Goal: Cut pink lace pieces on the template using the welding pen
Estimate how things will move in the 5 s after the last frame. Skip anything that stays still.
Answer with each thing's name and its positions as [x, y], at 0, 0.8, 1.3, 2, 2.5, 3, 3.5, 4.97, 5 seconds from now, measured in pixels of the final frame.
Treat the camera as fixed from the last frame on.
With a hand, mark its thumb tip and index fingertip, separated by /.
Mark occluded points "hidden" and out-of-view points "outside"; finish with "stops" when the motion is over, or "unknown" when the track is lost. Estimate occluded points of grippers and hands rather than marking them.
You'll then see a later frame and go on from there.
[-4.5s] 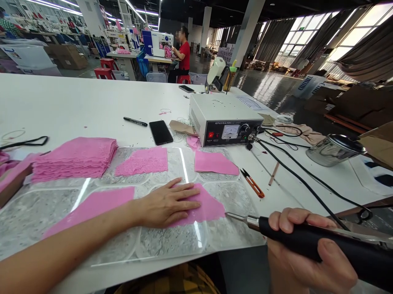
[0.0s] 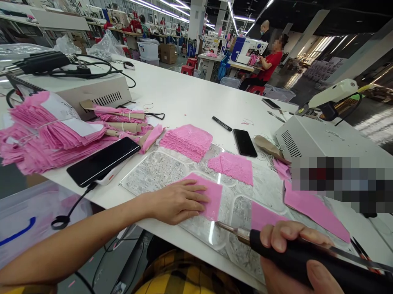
black-handled welding pen: [316, 261] [313, 257] [274, 228] [217, 203] [210, 199] [219, 192] [216, 192] [255, 172] [261, 172]
left hand: [197, 214]/[206, 214] [198, 215]/[206, 213] [156, 192]/[178, 193] [159, 190]/[174, 192] [159, 190]/[174, 192] [150, 188]/[164, 194] [154, 189]/[167, 193] [161, 193]/[171, 187] [161, 193]/[171, 187]
right hand: [313, 257]/[304, 236] [300, 246]/[300, 240] [285, 219]/[282, 198] [196, 190]/[200, 182] [188, 188]/[192, 185] [197, 180]/[201, 175] [192, 180]/[197, 180] [229, 160]/[234, 157] [232, 160]/[237, 156]

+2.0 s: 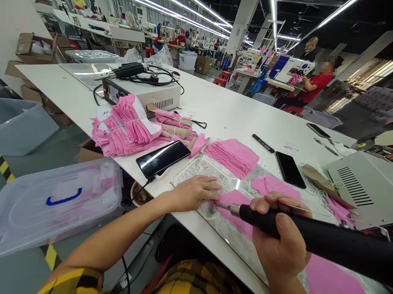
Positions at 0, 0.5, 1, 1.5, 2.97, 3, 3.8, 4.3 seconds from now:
black-handled welding pen: [313, 234] [304, 228] [311, 223] [305, 221] [348, 211] [359, 213] outside outside
left hand: [203, 195]/[218, 202] [203, 195]/[218, 201] [196, 190]/[210, 200] [199, 192]/[212, 201] [211, 200]/[218, 196] [211, 199]/[218, 195] [210, 197]/[220, 196] [210, 196]/[220, 195]
right hand: [277, 211]/[282, 205] [266, 207]/[270, 205] [274, 200]/[278, 197] [267, 199]/[272, 200] [306, 188]/[310, 186] [310, 189]/[315, 186] [354, 214]/[359, 217] [375, 233]/[377, 230]

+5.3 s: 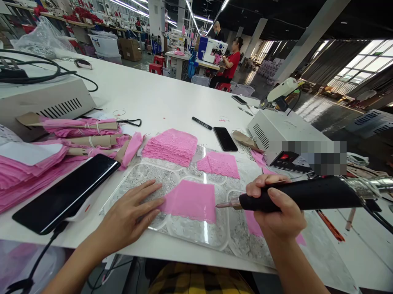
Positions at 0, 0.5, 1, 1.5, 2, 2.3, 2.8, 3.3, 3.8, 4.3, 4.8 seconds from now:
black-handled welding pen: [304, 194] [294, 193] [272, 174] [267, 169] [250, 167] [240, 167] [228, 168] [223, 172] [255, 171] [375, 195] [357, 191]
left hand: [154, 209]/[167, 200] [153, 208]/[166, 200] [152, 208]/[164, 199] [152, 208]/[162, 201] [153, 209]/[162, 202] [152, 210]/[162, 203] [152, 210]/[162, 206] [151, 211]/[161, 207] [143, 207]/[154, 206] [194, 215]/[207, 211] [287, 260]/[277, 230]
right hand: [270, 191]/[269, 186] [265, 187]/[264, 183] [242, 168]/[245, 166] [237, 165]/[240, 163] [223, 164]/[227, 164] [213, 164]/[218, 162] [202, 165]/[207, 164] [199, 171]/[203, 168] [223, 167]/[227, 163] [329, 182]/[330, 181] [313, 180]/[313, 178]

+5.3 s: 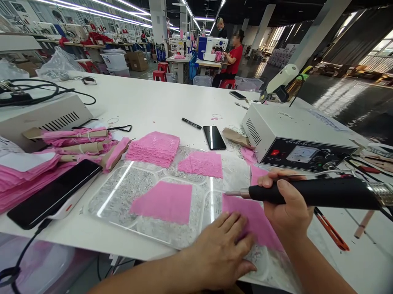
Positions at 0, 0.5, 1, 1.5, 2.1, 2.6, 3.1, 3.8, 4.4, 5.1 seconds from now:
black-handled welding pen: [316, 193] [316, 192] [322, 202] [320, 200] [321, 208] [355, 203] [344, 197] [371, 208] outside outside
left hand: [260, 271]/[254, 234] [259, 269]/[254, 235] [257, 274]/[252, 248] [255, 272]/[249, 250] [254, 273]/[248, 251] [247, 251]/[245, 229] [245, 248]/[243, 228] [245, 244]/[243, 227] [244, 242]/[243, 226] [240, 241]/[244, 228]
right hand: [278, 182]/[283, 178] [273, 180]/[278, 180] [282, 191]/[285, 186] [276, 191]/[279, 190] [280, 201]/[280, 199] [302, 189]/[307, 187] [292, 185]/[296, 186] [313, 189]/[315, 189] [333, 195]/[336, 195] [359, 207]/[361, 206]

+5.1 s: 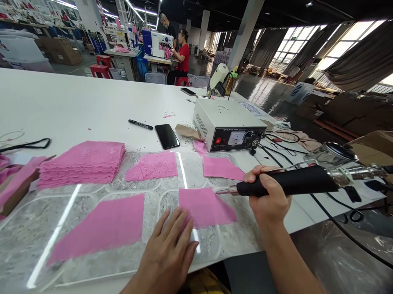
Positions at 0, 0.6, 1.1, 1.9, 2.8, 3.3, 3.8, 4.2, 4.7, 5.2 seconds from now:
black-handled welding pen: [295, 181] [295, 183] [308, 192] [336, 208] hidden hidden [251, 211] stops
pink lace and fabric piece: [103, 226] [103, 226] [103, 226] [103, 226] [103, 226] [103, 226] [105, 229] [106, 232] [108, 235] [88, 145]
pink lace and fabric piece: [206, 207] [206, 207] [206, 207] [206, 207] [208, 209] [187, 194] [128, 220] [124, 222] [118, 226] [100, 142]
left hand: [193, 237]/[196, 223] [192, 236]/[196, 222] [192, 235]/[197, 222] [192, 235]/[197, 221] [225, 249]/[221, 247] [216, 205]/[214, 202] [82, 237]/[86, 239] [69, 252]/[74, 248] [58, 264]/[71, 255] [48, 147]/[54, 145]
right hand: [262, 175]/[263, 173] [264, 177]/[265, 176] [275, 185]/[275, 184] [298, 199]/[298, 196] unknown

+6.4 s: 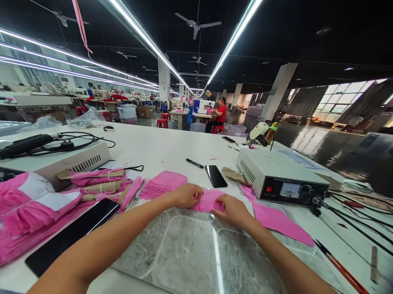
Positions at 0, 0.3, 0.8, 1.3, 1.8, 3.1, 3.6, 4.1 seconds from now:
pink lace piece: hidden [210, 202] [208, 202] [186, 241] [189, 238] stops
pink lace piece: [209, 200] [211, 201] [209, 200] [191, 241] [194, 238] [218, 198] [264, 217] [260, 265]
left hand: [203, 204]/[204, 198] [203, 208]/[209, 204] [203, 205]/[203, 201] [162, 232]/[167, 238] [185, 221]/[191, 223] [213, 212]/[206, 206] [235, 229]/[232, 224] [213, 264]/[219, 242]
right hand: [214, 210]/[216, 206] [217, 211]/[216, 206] [219, 210]/[215, 204] [220, 250]/[211, 256] [194, 206]/[193, 208] [223, 179]/[222, 183] [275, 220]/[276, 225] [282, 279]/[269, 262]

